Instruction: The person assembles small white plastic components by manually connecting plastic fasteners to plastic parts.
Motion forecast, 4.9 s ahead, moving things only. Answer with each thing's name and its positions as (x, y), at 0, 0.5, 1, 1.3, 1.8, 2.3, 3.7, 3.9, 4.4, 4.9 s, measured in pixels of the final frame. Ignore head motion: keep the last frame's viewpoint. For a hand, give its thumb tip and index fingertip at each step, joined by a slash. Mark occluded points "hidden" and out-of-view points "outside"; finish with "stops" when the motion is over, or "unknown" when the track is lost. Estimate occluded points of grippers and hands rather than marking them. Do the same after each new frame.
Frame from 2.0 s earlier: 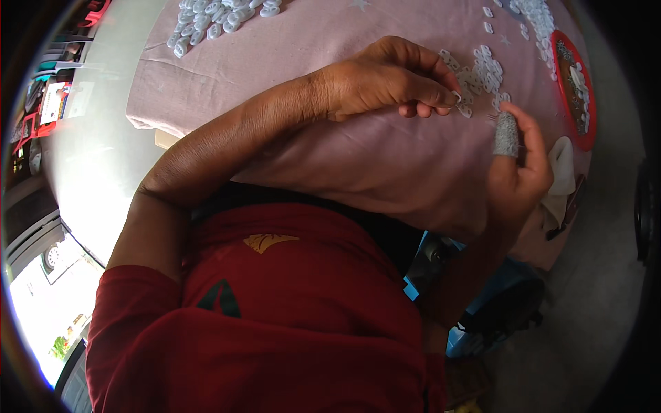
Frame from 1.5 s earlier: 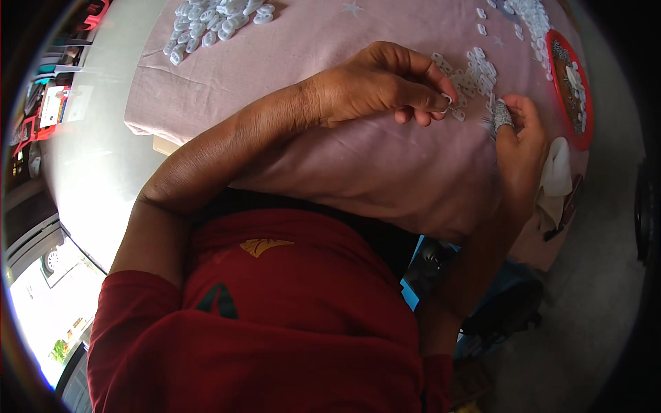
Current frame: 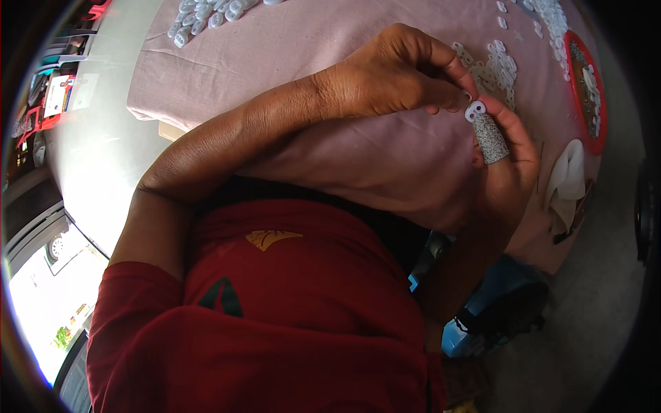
white oval plastic housing: (475, 110) (477, 107) (473, 106) (474, 105) (485, 92) (484, 99) (475, 105) (477, 102) (477, 92) (480, 90)
left hand: (465, 103)/(472, 99) (463, 94)/(471, 94) (464, 99)/(467, 97) (466, 100)/(469, 98) (471, 85)/(473, 84) (474, 88)/(473, 88) (474, 94)/(468, 96) (475, 89)/(468, 92) (476, 83)/(472, 85) (477, 78)/(474, 81)
right hand: (483, 124)/(482, 101) (489, 122)/(488, 96) (485, 117)/(486, 93) (486, 116)/(488, 92) (496, 115)/(495, 85) (495, 122)/(493, 90) (465, 105)/(483, 83) (462, 108)/(484, 82) (473, 101)/(482, 73) (476, 104)/(482, 70)

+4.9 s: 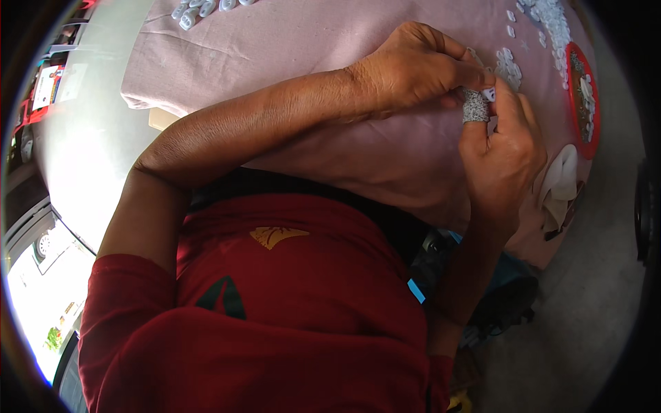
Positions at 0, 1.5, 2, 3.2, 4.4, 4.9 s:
left hand: (488, 83)/(484, 85) (480, 84)/(482, 86) (488, 74)/(486, 77) (463, 122)/(493, 100) (474, 122)/(490, 119) (463, 87)/(483, 79)
right hand: (485, 107)/(492, 76) (490, 103)/(493, 93) (493, 109)/(500, 74) (502, 171)/(506, 140) (514, 175)/(523, 143) (514, 147)/(519, 128)

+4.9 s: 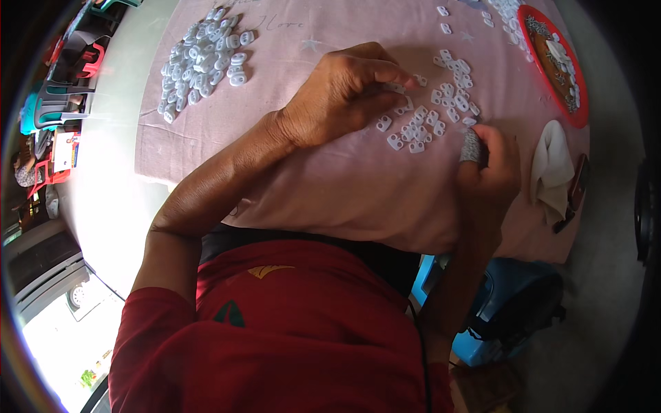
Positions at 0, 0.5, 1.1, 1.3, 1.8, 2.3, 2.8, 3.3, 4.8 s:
small white plastic fastener insert: hidden (422, 111) (418, 105) (420, 107) (417, 110) (416, 107) (425, 120) (432, 151) (425, 140)
tiny metal spring: hidden hidden hidden hidden hidden hidden (483, 133) (444, 138) (439, 137)
left hand: (399, 111)/(415, 95) (411, 114)/(412, 105) (410, 103)/(420, 99) (409, 102)/(421, 99) (409, 114)/(425, 105) (412, 111)/(424, 104) (419, 126)/(433, 119) (429, 143)/(436, 141) (420, 141)/(434, 131)
right hand: (480, 149)/(480, 128) (482, 149)/(483, 138) (493, 154)/(495, 136) (492, 163)/(489, 136) (496, 159)/(495, 129) (489, 138)/(488, 118) (491, 147)/(489, 133) (448, 147)/(453, 129) (441, 148)/(445, 138)

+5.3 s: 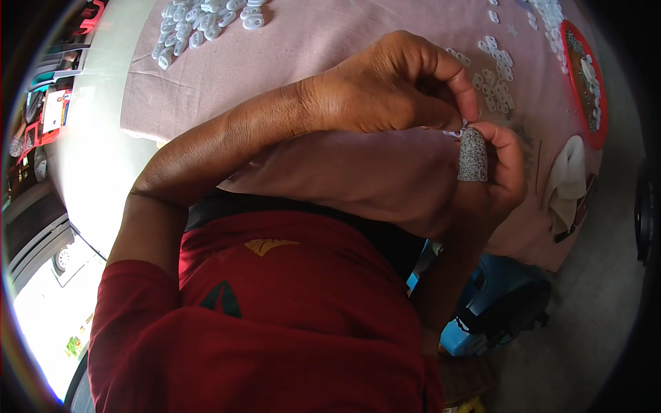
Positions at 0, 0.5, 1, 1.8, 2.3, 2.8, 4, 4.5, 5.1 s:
small white plastic fastener insert: (464, 126) (467, 128) (465, 116) (455, 125) (461, 118) (458, 125) (431, 55) (454, 79) (461, 101)
white oval plastic housing: hidden hidden hidden hidden hidden hidden (490, 87) (484, 97) (479, 97)
left hand: (458, 127)/(473, 122) (469, 124)/(473, 118) (464, 120)/(471, 115) (454, 120)/(463, 120) (459, 118)/(469, 114) (456, 123)/(464, 120) (432, 62)/(435, 60) (452, 85)/(453, 81) (456, 95)/(456, 89)
right hand: (465, 139)/(473, 129) (473, 137)/(481, 125) (468, 134)/(474, 125) (456, 139)/(463, 125) (472, 135)/(470, 123) (462, 133)/(466, 127) (512, 119)/(507, 85) (499, 118)/(491, 96) (488, 118)/(481, 100)

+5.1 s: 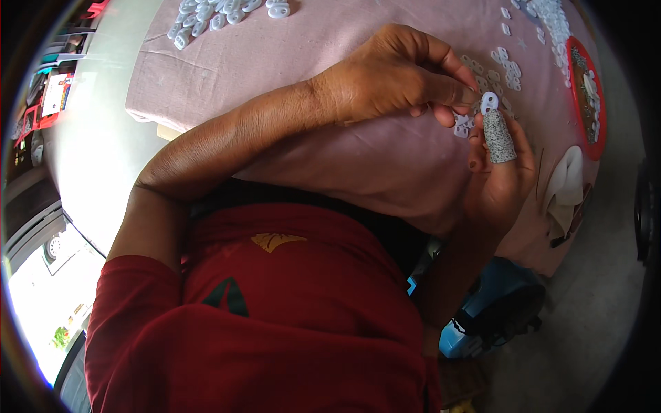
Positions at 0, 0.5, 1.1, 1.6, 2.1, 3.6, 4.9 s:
white oval plastic housing: (490, 102) (485, 102) (479, 100) (476, 95) (477, 98) (492, 103) (483, 107)
left hand: (471, 98)/(470, 93) (465, 97)/(471, 95) (461, 93)/(465, 93) (462, 91)/(463, 91) (458, 97)/(463, 96) (466, 95)/(468, 104) (462, 102)/(462, 106)
right hand: (497, 121)/(491, 105) (494, 121)/(488, 104) (488, 122)/(483, 97) (480, 119)/(477, 100) (487, 117)/(479, 99) (501, 117)/(492, 106) (489, 122)/(481, 105)

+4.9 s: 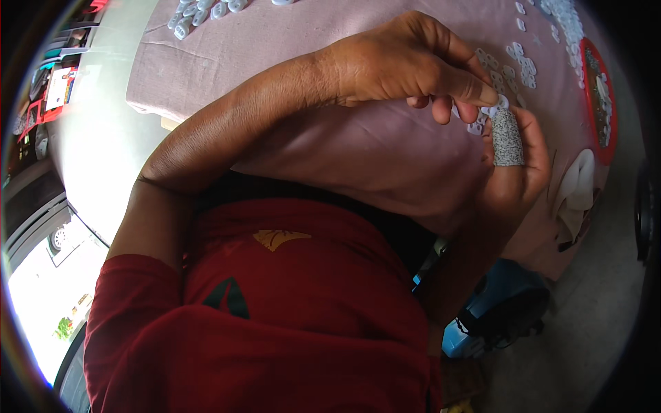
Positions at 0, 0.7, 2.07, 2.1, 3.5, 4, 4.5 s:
small white plastic fastener insert: (489, 108) (480, 103) (480, 99) (479, 98) hidden hidden hidden
white oval plastic housing: (500, 104) (489, 103) (489, 100) (488, 99) (487, 87) stops
left hand: (479, 98)/(478, 103) (486, 93)/(482, 89) (490, 87)/(486, 90) (490, 88)/(486, 90) (485, 73)/(486, 78) (486, 69)/(485, 74) (486, 72)/(488, 79)
right hand: (506, 121)/(498, 102) (471, 107)/(496, 86) (485, 113)/(499, 88) (485, 114)/(499, 92) (490, 104)/(495, 65) (490, 98)/(500, 61) (497, 104)/(503, 75)

